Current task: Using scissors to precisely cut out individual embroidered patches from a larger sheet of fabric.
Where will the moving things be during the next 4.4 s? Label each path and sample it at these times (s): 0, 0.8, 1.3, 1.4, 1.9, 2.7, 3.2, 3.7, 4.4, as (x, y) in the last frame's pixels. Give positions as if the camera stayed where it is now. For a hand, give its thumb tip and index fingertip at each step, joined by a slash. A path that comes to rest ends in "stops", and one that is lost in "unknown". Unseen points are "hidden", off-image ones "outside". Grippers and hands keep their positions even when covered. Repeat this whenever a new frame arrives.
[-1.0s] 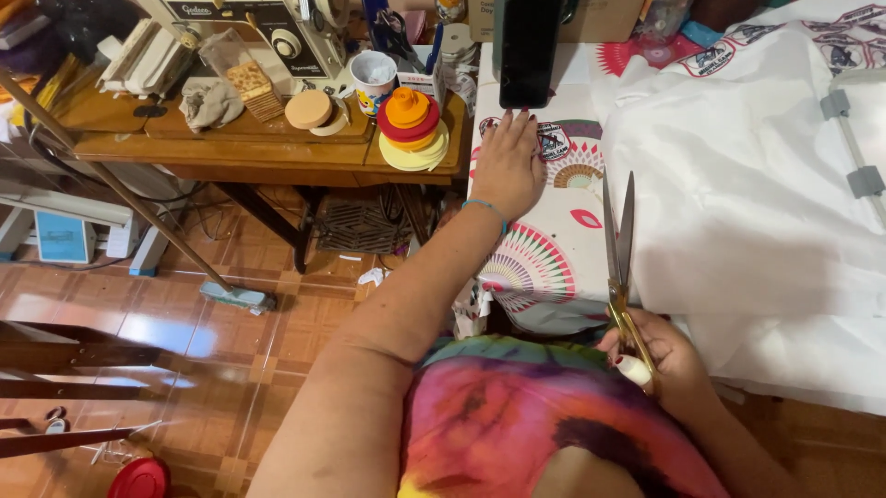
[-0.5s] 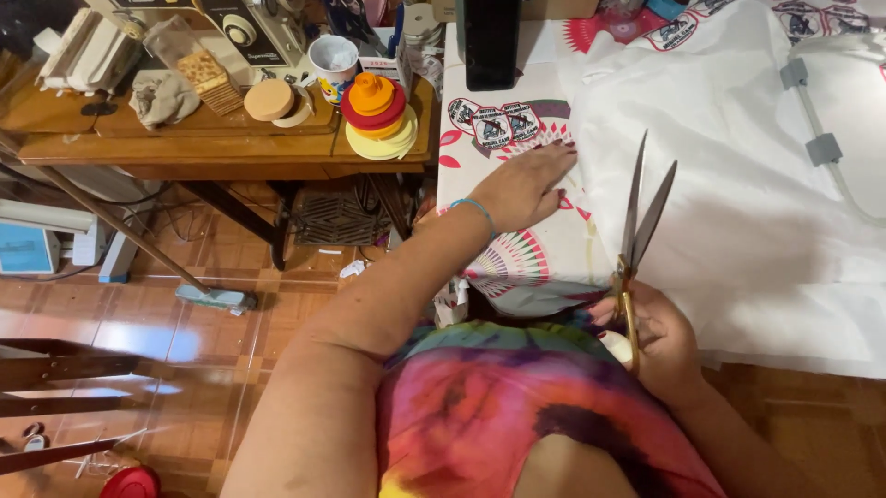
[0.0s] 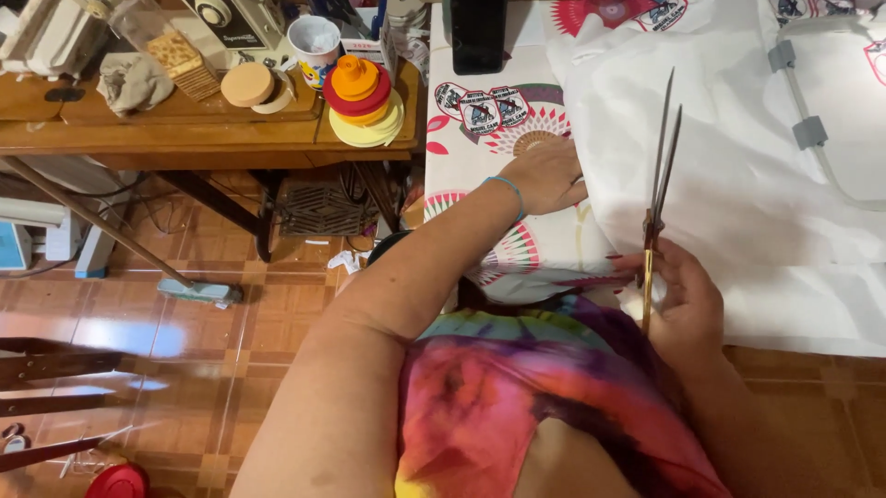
gold-handled scissors: (652, 228) (655, 168) (665, 194) (665, 198) (651, 207) (668, 222) (650, 222) (655, 228) (644, 227)
left hand: (591, 185)/(594, 170) (585, 265)/(613, 232) (530, 208)/(555, 201) (507, 190)/(531, 180) (505, 184)/(519, 172) (571, 242)/(539, 169) (513, 193)/(515, 152) (498, 180)/(488, 143) (438, 135)/(433, 154)
right hand: (619, 294)/(654, 236) (633, 232)/(636, 205) (649, 254)/(663, 216) (649, 256)/(651, 225) (645, 267)/(650, 225) (669, 284)/(670, 243) (658, 279)/(655, 240) (654, 290)/(662, 242) (644, 285)/(653, 241)

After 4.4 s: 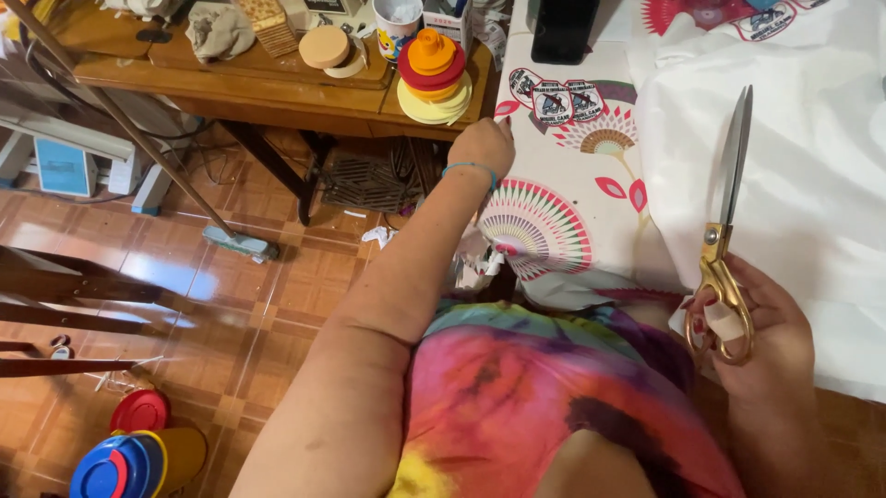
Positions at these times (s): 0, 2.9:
gold-handled scissors: (716, 242) (618, 169)
left hand: (506, 120)/(495, 139) (360, 291)/(356, 302)
right hand: (706, 301)/(721, 258) (625, 205)/(615, 209)

